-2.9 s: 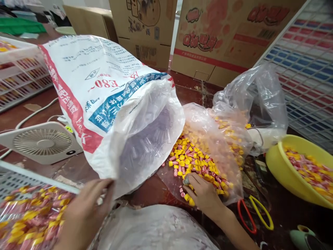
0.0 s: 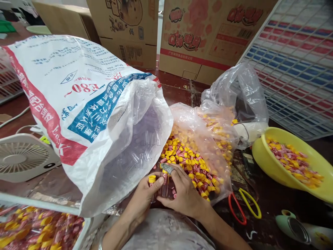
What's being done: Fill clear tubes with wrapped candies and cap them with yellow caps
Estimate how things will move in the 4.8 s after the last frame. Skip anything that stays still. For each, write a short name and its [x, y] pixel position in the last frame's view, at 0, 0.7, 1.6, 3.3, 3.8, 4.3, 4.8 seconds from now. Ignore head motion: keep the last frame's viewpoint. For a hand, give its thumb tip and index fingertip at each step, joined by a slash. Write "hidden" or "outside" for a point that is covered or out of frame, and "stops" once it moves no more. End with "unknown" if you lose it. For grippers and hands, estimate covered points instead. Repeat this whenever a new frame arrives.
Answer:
clear candy tube with yellow cap: [152, 182] [151, 183] [151, 186] [149, 189] [145, 187] [142, 186] [147, 191]
pink wrapped candy with yellow cap: [165, 175] [163, 175] [166, 180] [164, 179] [259, 124] hidden hidden
left hand: [167, 178]/[167, 178] [165, 181]/[161, 179] [167, 184]/[164, 181] [162, 184]/[161, 178] unknown
right hand: [158, 194]/[163, 171] [156, 197]/[160, 171] [168, 178]/[165, 174] [169, 178]/[170, 175] [264, 128]/[268, 126] [252, 125]/[253, 125] [183, 178]/[184, 177]

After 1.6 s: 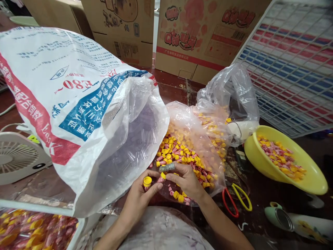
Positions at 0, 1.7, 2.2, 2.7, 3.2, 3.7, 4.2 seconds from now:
clear candy tube with yellow cap: [147, 184] [145, 186] [141, 185] [138, 184] [144, 189] [146, 189] [142, 184]
clear candy tube with yellow cap: [158, 185] hidden hidden hidden hidden [158, 194] [154, 184]
pink wrapped candy with yellow cap: [162, 178] [160, 176] [251, 122] hidden hidden hidden hidden
pink wrapped candy with yellow cap: hidden hidden hidden hidden hidden [164, 177] [155, 179]
right hand: [165, 175]/[161, 172] [166, 175]/[166, 173] [254, 125]/[258, 124] [244, 123]/[245, 123] [179, 175]/[180, 175] [170, 174]/[168, 174] [147, 201]/[150, 178]

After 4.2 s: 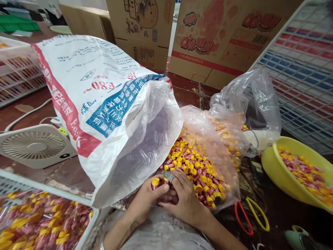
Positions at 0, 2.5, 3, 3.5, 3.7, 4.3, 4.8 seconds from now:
white woven sack of clear tubes: [114, 111] [103, 113] [101, 109] [111, 107] [109, 108] [107, 107] [98, 109]
left hand: [173, 187]/[169, 185] [81, 195]/[66, 183] [73, 146]/[77, 142] [79, 128]/[84, 132] [74, 129]/[57, 119] [69, 126]/[81, 131] [82, 144]/[89, 155]
right hand: [158, 201]/[162, 179] [105, 117]/[110, 119] [50, 104]/[34, 88] [83, 98]/[98, 94] [76, 92]/[89, 90] [112, 102]/[109, 99] [113, 100]/[118, 100]

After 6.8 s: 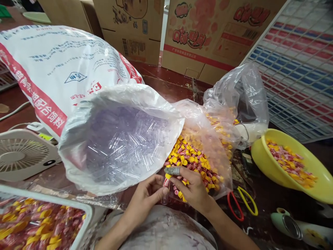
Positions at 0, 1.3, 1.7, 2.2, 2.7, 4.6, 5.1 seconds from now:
clear candy tube with yellow cap: [165, 190] [137, 179] [145, 187] [112, 186] [127, 176] hidden hidden
clear candy tube with yellow cap: hidden hidden [158, 189] [115, 176] [131, 168] hidden hidden
left hand: [170, 188]/[168, 187] [139, 181]/[145, 175] [162, 188]/[161, 189] [106, 186]/[118, 173] [130, 171]/[134, 163] [62, 190]/[66, 182] [109, 181]/[108, 173]
right hand: [171, 180]/[168, 176] [183, 166]/[186, 162] [153, 211]/[157, 180] [181, 170]/[183, 161] [180, 167]/[180, 166] [178, 171]/[178, 171] [177, 175]/[179, 168]

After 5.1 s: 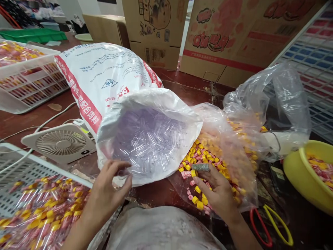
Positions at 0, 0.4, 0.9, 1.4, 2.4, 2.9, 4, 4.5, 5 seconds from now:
clear candy tube with yellow cap: hidden [168, 197] [168, 189] [143, 180] [160, 187] [146, 159] [163, 186] hidden hidden
clear candy tube with yellow cap: hidden hidden hidden hidden [171, 188] [150, 152] [172, 183] hidden hidden
left hand: [132, 173]/[131, 166] [176, 205]/[179, 193] [176, 190]/[176, 192] [135, 175]/[141, 177] [176, 186]/[174, 190] [152, 156]/[152, 151] [182, 187]/[180, 185] unknown
right hand: [194, 178]/[196, 172] [174, 186]/[168, 179] [159, 205]/[163, 182] [186, 174]/[188, 174] [165, 205]/[169, 179] [202, 164]/[205, 163] [170, 200]/[177, 176] [201, 169]/[202, 170] [197, 183]/[195, 185]

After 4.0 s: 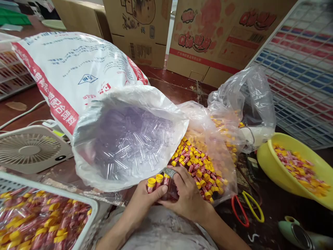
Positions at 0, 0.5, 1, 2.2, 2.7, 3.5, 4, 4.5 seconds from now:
clear candy tube with yellow cap: hidden hidden hidden [159, 184] [123, 175] [139, 182] [153, 191] [155, 186]
right hand: [158, 199]/[165, 174] [188, 165]/[190, 166] [185, 178]/[183, 181] [153, 199]/[158, 174] [182, 166]/[184, 161] [179, 173]/[180, 171] [176, 177]/[177, 176] [155, 203]/[161, 176]

